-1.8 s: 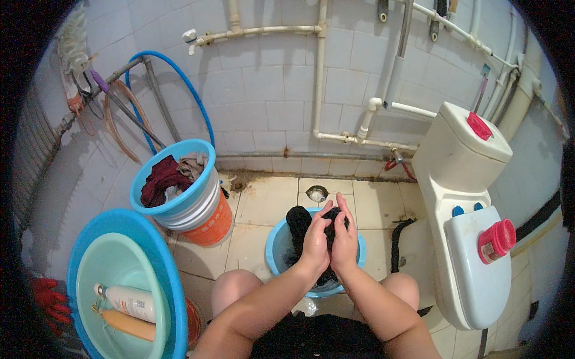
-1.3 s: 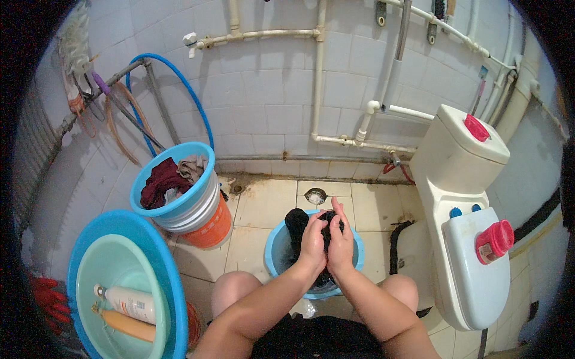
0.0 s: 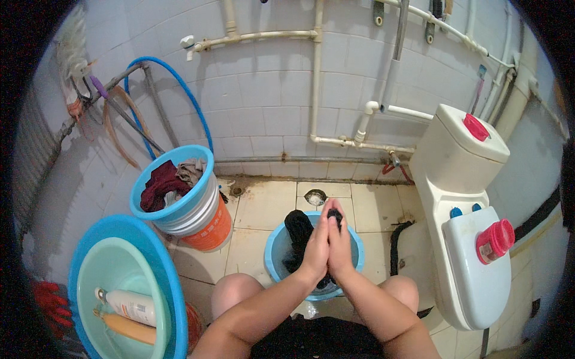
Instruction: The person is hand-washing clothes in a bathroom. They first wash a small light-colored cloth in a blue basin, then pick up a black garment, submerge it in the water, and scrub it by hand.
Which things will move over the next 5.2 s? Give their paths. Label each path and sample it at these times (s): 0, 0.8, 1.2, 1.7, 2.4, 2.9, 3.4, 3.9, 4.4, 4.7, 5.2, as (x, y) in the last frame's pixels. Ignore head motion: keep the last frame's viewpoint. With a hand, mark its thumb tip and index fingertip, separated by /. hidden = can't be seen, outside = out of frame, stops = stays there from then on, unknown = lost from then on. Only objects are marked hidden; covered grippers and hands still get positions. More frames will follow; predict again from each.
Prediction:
wet black garment: (327, 237) (329, 233) (326, 236) (329, 237) (332, 242) (337, 246) (335, 247) stops
left hand: (323, 215)/(332, 202) (320, 215)/(327, 202) (318, 219)/(325, 201) (319, 218)/(330, 210) (314, 210)/(323, 202) (343, 235)/(341, 201) (344, 229)/(345, 205) (317, 205)/(337, 196) (318, 215)/(326, 211) (319, 214)/(323, 216) (317, 214)/(322, 216)
right hand: (331, 218)/(335, 202) (336, 220)/(332, 207) (340, 219)/(334, 205) (347, 217)/(338, 205) (359, 211)/(345, 204) (378, 201)/(362, 200) (355, 200)/(354, 200) (357, 209)/(357, 209) (350, 210)/(350, 210) stops

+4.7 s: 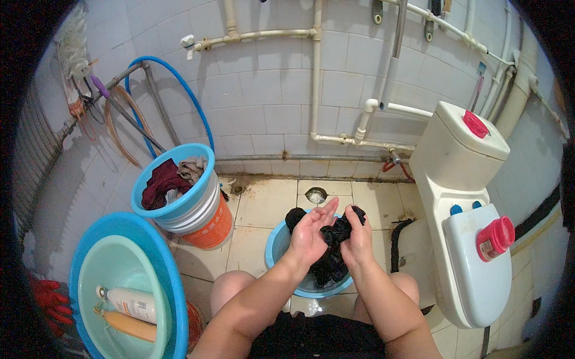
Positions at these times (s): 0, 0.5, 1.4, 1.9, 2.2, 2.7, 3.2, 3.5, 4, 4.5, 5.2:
wet black garment: (332, 246) (332, 246) (333, 246) (333, 243) (326, 240) (336, 248) (317, 227) (325, 228) (331, 244) stops
left hand: (319, 211)/(322, 213) (317, 211)/(322, 213) (325, 210)/(333, 201) (331, 211)/(341, 201) (310, 200)/(328, 194) (310, 207)/(325, 198) (305, 205)/(323, 196) (312, 205)/(332, 196) (308, 203)/(332, 194) (316, 207)/(332, 193) (315, 205)/(330, 194)
right hand: (350, 207)/(351, 206) (350, 207)/(350, 207) (355, 204)/(354, 205) (342, 209)/(346, 203) (328, 220)/(338, 216) (317, 228)/(314, 205) (313, 232)/(325, 203) (313, 227)/(339, 200) (328, 221)/(339, 205) (334, 219)/(342, 207) (332, 218)/(339, 207)

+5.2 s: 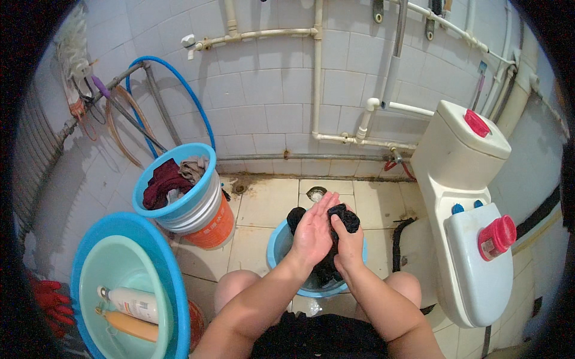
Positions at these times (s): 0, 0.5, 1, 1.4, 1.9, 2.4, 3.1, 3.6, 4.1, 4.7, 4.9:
left hand: (317, 205)/(332, 193) (305, 197)/(326, 187) (308, 199)/(330, 191) (318, 214)/(327, 194) (317, 213)/(329, 195) (319, 213)/(329, 200) (314, 207)/(324, 196) (309, 205)/(318, 194) (309, 199)/(320, 195) (311, 198)/(331, 191) (318, 205)/(331, 191)
right hand: (335, 217)/(341, 206) (369, 202)/(370, 198) (344, 214)/(345, 206) (342, 215)/(343, 206) (344, 214)/(345, 207) (346, 213)/(346, 207) (345, 213)/(345, 208) (350, 213)/(349, 210) (371, 202)/(370, 200) (357, 206)/(351, 204) (356, 206)/(351, 206)

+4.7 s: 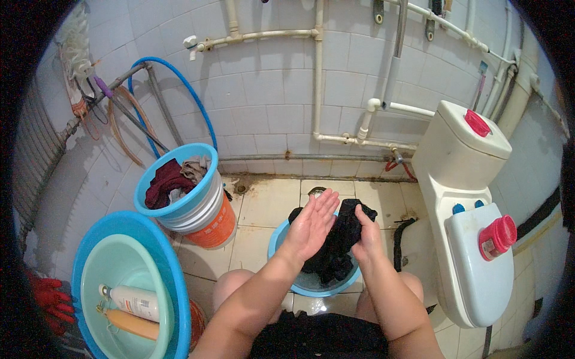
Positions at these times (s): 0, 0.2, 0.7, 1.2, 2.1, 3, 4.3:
wet black garment: (340, 241) (340, 240) (339, 240) (338, 241) (339, 238) (334, 235) (333, 257)
left hand: (313, 197)/(332, 190) (319, 204)/(332, 190) (316, 208)/(325, 202) (316, 206)/(325, 197) (305, 194)/(315, 186) (323, 201)/(329, 202) (317, 212)/(331, 220)
right hand: (358, 205)/(352, 204) (357, 206)/(352, 205) (355, 206)/(350, 206) (354, 207)/(349, 206) (388, 194)/(382, 194) (356, 202)/(350, 195) (321, 215)/(324, 221)

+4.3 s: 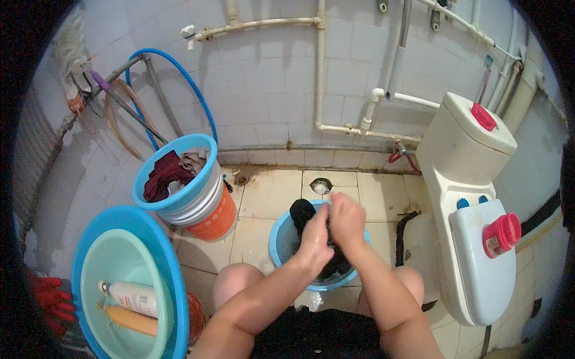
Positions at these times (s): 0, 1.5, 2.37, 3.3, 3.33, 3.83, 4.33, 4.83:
wet black garment: (332, 251) (323, 233) (328, 234) (317, 230) (317, 231) (324, 235) (357, 221) (340, 230)
left hand: (317, 204)/(330, 213) (302, 188)/(322, 191) (309, 194)/(325, 207) (291, 186)/(306, 193) (292, 187)/(307, 192) (319, 191)/(335, 193) (342, 212)/(351, 219) (325, 206)/(334, 208)
right hand: (321, 207)/(323, 214) (338, 215)/(339, 211) (357, 184)/(353, 183) (336, 197)/(332, 192) (327, 203)/(327, 193) (368, 182)/(358, 185) (453, 178)/(442, 178) (335, 197)/(342, 201)

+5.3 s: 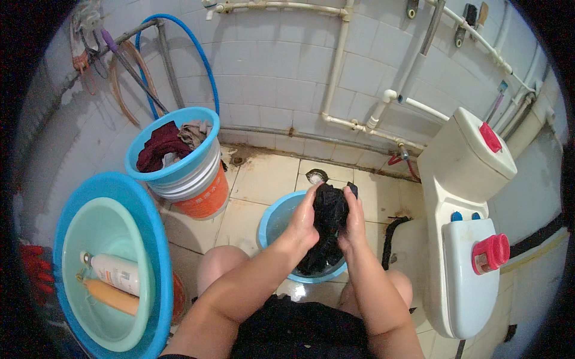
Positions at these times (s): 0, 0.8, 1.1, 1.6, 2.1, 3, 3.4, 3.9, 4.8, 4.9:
wet black garment: (329, 219) (323, 216) (331, 226) (353, 230) (323, 202) (332, 218) (340, 231) (322, 217) (317, 223) (322, 223)
left hand: (320, 185)/(335, 189) (325, 208)/(337, 208) (322, 194)/(335, 197) (350, 249)/(347, 242) (309, 181)/(327, 176) (321, 187)/(333, 191) (352, 208)/(357, 206) (322, 193)/(328, 199) (321, 185)/(330, 190) (328, 190)/(336, 195)
right hand: (346, 190)/(348, 190) (308, 215)/(314, 220) (341, 191)/(340, 193) (412, 176)/(409, 179) (382, 201)/(383, 190) (359, 186)/(351, 191) (359, 194)/(338, 199) (295, 244)/(301, 236) (355, 200)/(327, 200) (351, 202)/(323, 204)

